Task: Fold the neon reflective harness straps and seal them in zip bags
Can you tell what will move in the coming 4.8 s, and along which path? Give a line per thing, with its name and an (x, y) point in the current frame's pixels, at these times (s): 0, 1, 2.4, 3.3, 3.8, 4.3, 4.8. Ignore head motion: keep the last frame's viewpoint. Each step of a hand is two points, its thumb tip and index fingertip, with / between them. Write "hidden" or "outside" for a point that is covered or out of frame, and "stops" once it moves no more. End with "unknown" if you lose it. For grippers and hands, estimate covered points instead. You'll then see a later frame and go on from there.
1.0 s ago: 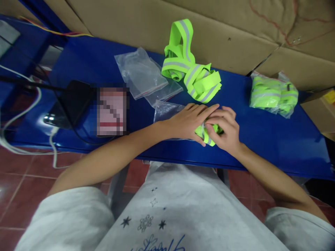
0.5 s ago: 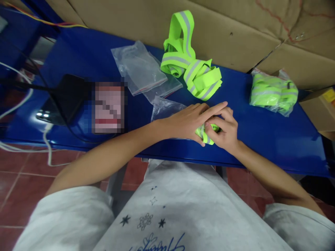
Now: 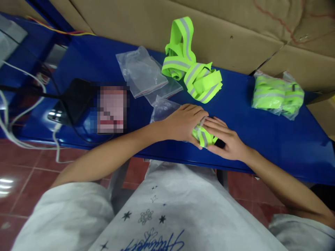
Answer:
folded neon reflective harness: (203, 134) (193, 122) (187, 115) (198, 107) (199, 125) (195, 123) (196, 125)
clear zip bag: (170, 112) (172, 102) (186, 114) (197, 107) (200, 121) (196, 119) (197, 120)
left hand: (200, 147)/(207, 118) (190, 134)/(214, 103) (188, 123)/(202, 100) (201, 119)/(210, 97) (215, 117)/(215, 100) (204, 111)/(207, 102) (207, 105)/(205, 101)
right hand: (205, 146)/(201, 129) (199, 129)/(200, 122) (193, 142)/(187, 123) (200, 130)/(211, 105) (216, 117)/(222, 118) (220, 106)/(225, 118) (219, 115)/(222, 115)

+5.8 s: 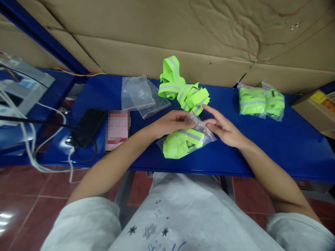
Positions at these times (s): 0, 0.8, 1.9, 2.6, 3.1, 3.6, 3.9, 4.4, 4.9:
folded neon reflective harness: (182, 142) (181, 138) (188, 137) (193, 137) (189, 136) (188, 131) (194, 130) stops
clear zip bag: (185, 138) (181, 133) (189, 133) (192, 133) (189, 132) (189, 129) (194, 129) stops
left hand: (199, 126)/(198, 124) (196, 119)/(192, 121) (192, 110)/(190, 115) (187, 106)/(190, 118) (185, 105)/(189, 116) (188, 109)/(191, 119) (197, 126)/(193, 116) (195, 127)/(194, 115) (195, 129)/(195, 117)
right hand: (207, 126)/(201, 107) (200, 131)/(204, 131) (210, 114)/(204, 122) (212, 125)/(212, 127) (208, 121)/(210, 124) (205, 120)/(208, 123) (206, 126)/(205, 124) (205, 125)/(205, 123) (204, 125)/(205, 123)

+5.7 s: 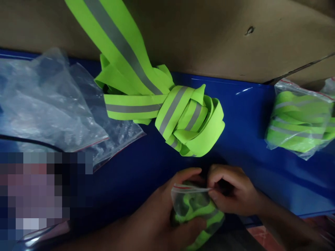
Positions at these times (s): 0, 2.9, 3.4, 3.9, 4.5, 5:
folded neon reflective harness: (198, 219) hidden (203, 200) (200, 204) (252, 141) (279, 118)
clear zip bag: (197, 213) hidden (205, 193) (201, 196) (248, 136) (280, 112)

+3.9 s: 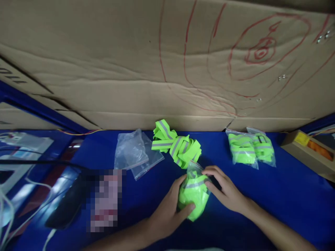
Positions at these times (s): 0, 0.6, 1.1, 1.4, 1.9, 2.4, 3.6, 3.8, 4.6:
folded neon reflective harness: (194, 196) (218, 158) (223, 144) (219, 139) stops
clear zip bag: (194, 191) (215, 156) (222, 142) (218, 137) stops
neon reflective harness with black buckle: (185, 151) (185, 151) (185, 151) (185, 151) (185, 151) (185, 151) (182, 150) (183, 151) (190, 177)
left hand: (193, 205)/(188, 177) (176, 194)/(177, 177) (98, 203)/(92, 190) (101, 204)/(100, 189) (143, 190)/(139, 171) (187, 176)/(191, 159) (179, 170)/(185, 160) (184, 175)/(190, 168) (188, 202)/(181, 168)
right hand: (210, 184)/(204, 175) (230, 156)/(235, 145) (223, 160)/(223, 150) (211, 174)/(209, 164) (206, 175)/(201, 166) (204, 172)/(199, 167) (208, 168)/(208, 158) (199, 165)/(195, 152) (192, 190)/(195, 162)

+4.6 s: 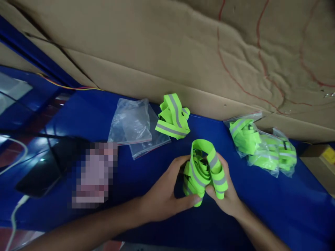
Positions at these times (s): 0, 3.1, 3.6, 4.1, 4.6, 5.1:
neon reflective harness with black buckle: (204, 171) (228, 182) (223, 172) (214, 194) (221, 195) (224, 190)
left hand: (199, 200)/(193, 158) (169, 171)/(199, 196) (189, 184)/(192, 170) (187, 230)/(186, 224) (194, 197)/(195, 182) (195, 208)/(196, 185)

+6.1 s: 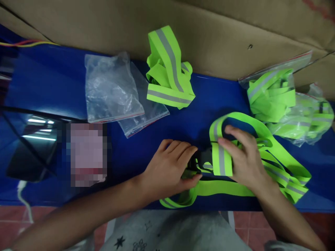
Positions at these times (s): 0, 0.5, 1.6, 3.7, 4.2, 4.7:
neon reflective harness with black buckle: (238, 162) (239, 161) (243, 155) hidden hidden (257, 187)
left hand: (200, 174)/(198, 151) (195, 165)/(196, 143) (196, 164)/(194, 143) unknown
right hand: (225, 154)/(214, 148) (227, 157)/(211, 145) (206, 169)/(191, 164) unknown

